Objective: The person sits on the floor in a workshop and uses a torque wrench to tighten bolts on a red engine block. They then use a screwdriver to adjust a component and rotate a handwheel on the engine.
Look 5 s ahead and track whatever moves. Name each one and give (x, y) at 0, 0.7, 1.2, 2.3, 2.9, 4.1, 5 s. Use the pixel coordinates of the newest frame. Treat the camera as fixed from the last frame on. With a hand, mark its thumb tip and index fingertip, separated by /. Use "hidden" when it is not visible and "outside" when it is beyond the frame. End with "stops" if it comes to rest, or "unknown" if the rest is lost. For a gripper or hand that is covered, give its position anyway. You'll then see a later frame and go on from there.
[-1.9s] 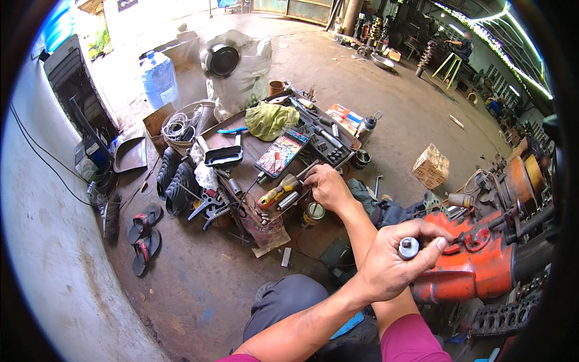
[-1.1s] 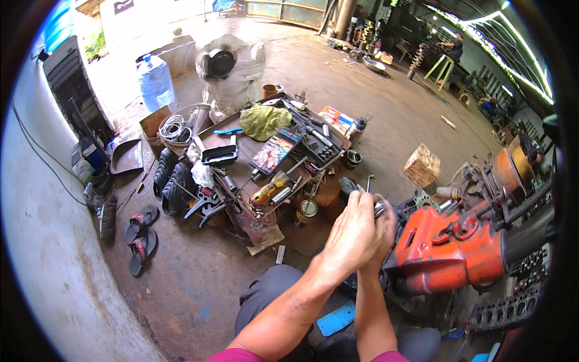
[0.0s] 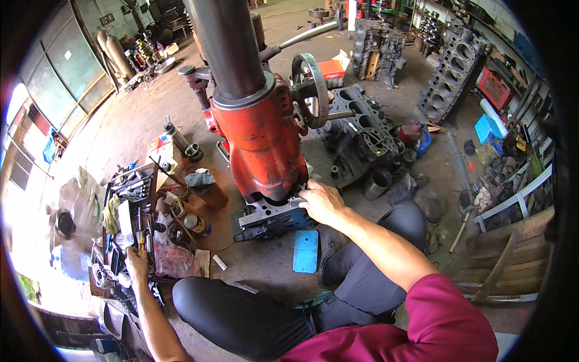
small cylindrical metal tool: (297, 201) (279, 227) (291, 204) (294, 201) (304, 199) (305, 193) (304, 193)
yellow-handled screwdriver: (140, 239) (187, 212) (233, 231) (250, 235) (266, 227) (270, 216) (268, 214)
left hand: (144, 253)/(135, 252) (188, 231)/(181, 218) (220, 251)/(214, 237) (250, 247)/(237, 239) (261, 241)/(246, 234) (262, 226)/(255, 230) (260, 226)/(251, 229)
right hand: (302, 207)/(304, 199) (279, 232)/(282, 226) (296, 210)/(299, 204) (290, 204)/(296, 195) (302, 204)/(309, 197) (302, 199)/(310, 191) (298, 197)/(301, 186)

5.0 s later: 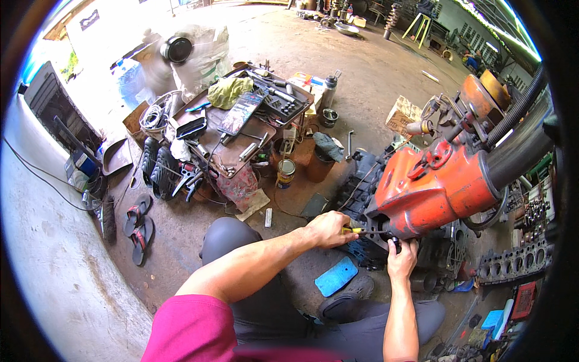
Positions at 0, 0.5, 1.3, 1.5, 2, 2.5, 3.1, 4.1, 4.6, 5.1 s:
yellow-handled screwdriver: (358, 231) (358, 230) (358, 231) (358, 230) (359, 229) (358, 230) (358, 230) (348, 237) (348, 241) (340, 246)
left hand: (356, 238)/(342, 230) (357, 238)/(343, 231) (356, 237)/(343, 230) (357, 237)/(342, 230) (357, 237)/(343, 230) (357, 237)/(342, 230) (356, 233)/(338, 233) (348, 240)/(335, 238) (350, 239)/(334, 251) (349, 250)/(327, 251)

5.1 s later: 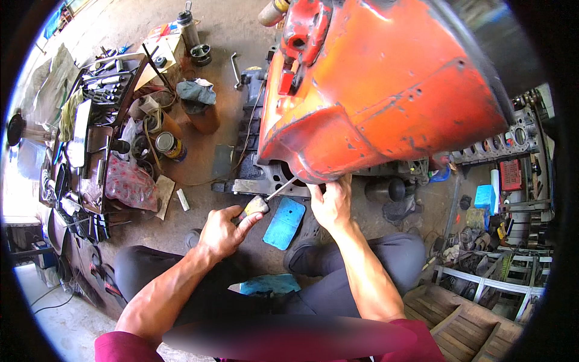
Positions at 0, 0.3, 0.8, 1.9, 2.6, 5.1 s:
yellow-handled screwdriver: (257, 206) (257, 209) (261, 203) (89, 187) stops
metal handwheel: (456, 107) (456, 107) (456, 107) (456, 107) (438, 87) (417, 89)
left hand: (261, 216)/(241, 224) (262, 220)/(241, 226) (263, 208)/(250, 220) (61, 153)/(57, 139) unknown
right hand: (311, 182)/(315, 166) (311, 184)/(315, 172) (309, 177)/(315, 161) (488, 179)/(467, 147) (434, 117)/(434, 97) (427, 69)/(424, 71)

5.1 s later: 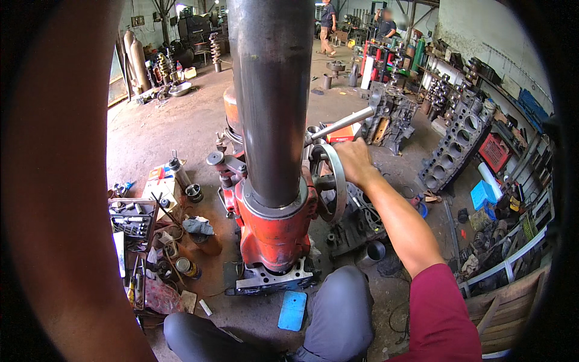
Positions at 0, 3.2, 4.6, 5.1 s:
metal handwheel: (327, 183) (325, 179) (314, 185) (312, 185)
silver machine lever: (342, 123) (342, 132) (336, 138) (336, 138)
right hand: (337, 159)/(337, 160) (368, 112)/(351, 118) (312, 184)/(303, 184) (310, 183)/(299, 183)

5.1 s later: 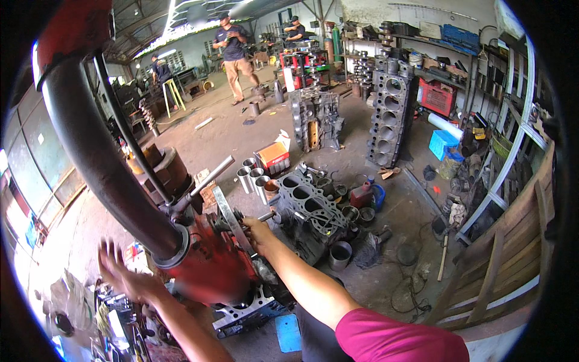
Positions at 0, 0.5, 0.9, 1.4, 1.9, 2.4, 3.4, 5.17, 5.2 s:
blue rectangular plate: (289, 333) (289, 333) (289, 333) (289, 333) (294, 328) (255, 325) (233, 315) (221, 311) (221, 311)
metal handwheel: (233, 222) (248, 239) (250, 245) (231, 218) (237, 219) (233, 217) stops
left hand: (111, 254)/(109, 244) (282, 129)/(253, 146) (272, 145)/(252, 135) (285, 353)/(269, 348) (296, 337)/(284, 336) (263, 335)/(247, 335) (255, 319)/(240, 317) (246, 318)/(231, 315) (246, 318)/(231, 315)
right hand: (239, 219)/(230, 222) (238, 217)/(233, 221) (235, 213)/(230, 214) (248, 196)/(248, 196) (237, 192)/(236, 201) (242, 195)/(238, 210) stops

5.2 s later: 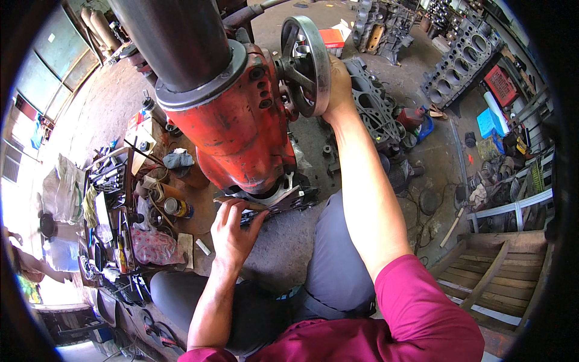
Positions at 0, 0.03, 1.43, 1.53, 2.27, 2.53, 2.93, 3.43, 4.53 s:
blue rectangular plate: (246, 205) (246, 205) (245, 204) (245, 204) (245, 204) (249, 204) (254, 204) (236, 190) (250, 190)
metal handwheel: (304, 66) (304, 66) (304, 66) (305, 66) (305, 67) (305, 67) (320, 60) hidden hidden
right hand: (320, 44)/(300, 61) (320, 44)/(300, 61) (321, 45)/(298, 62) (321, 44)/(298, 61) (321, 45)/(297, 62) (321, 44)/(297, 60) (319, 75)/(317, 83) (274, 192)/(277, 183) (272, 190)/(282, 185)

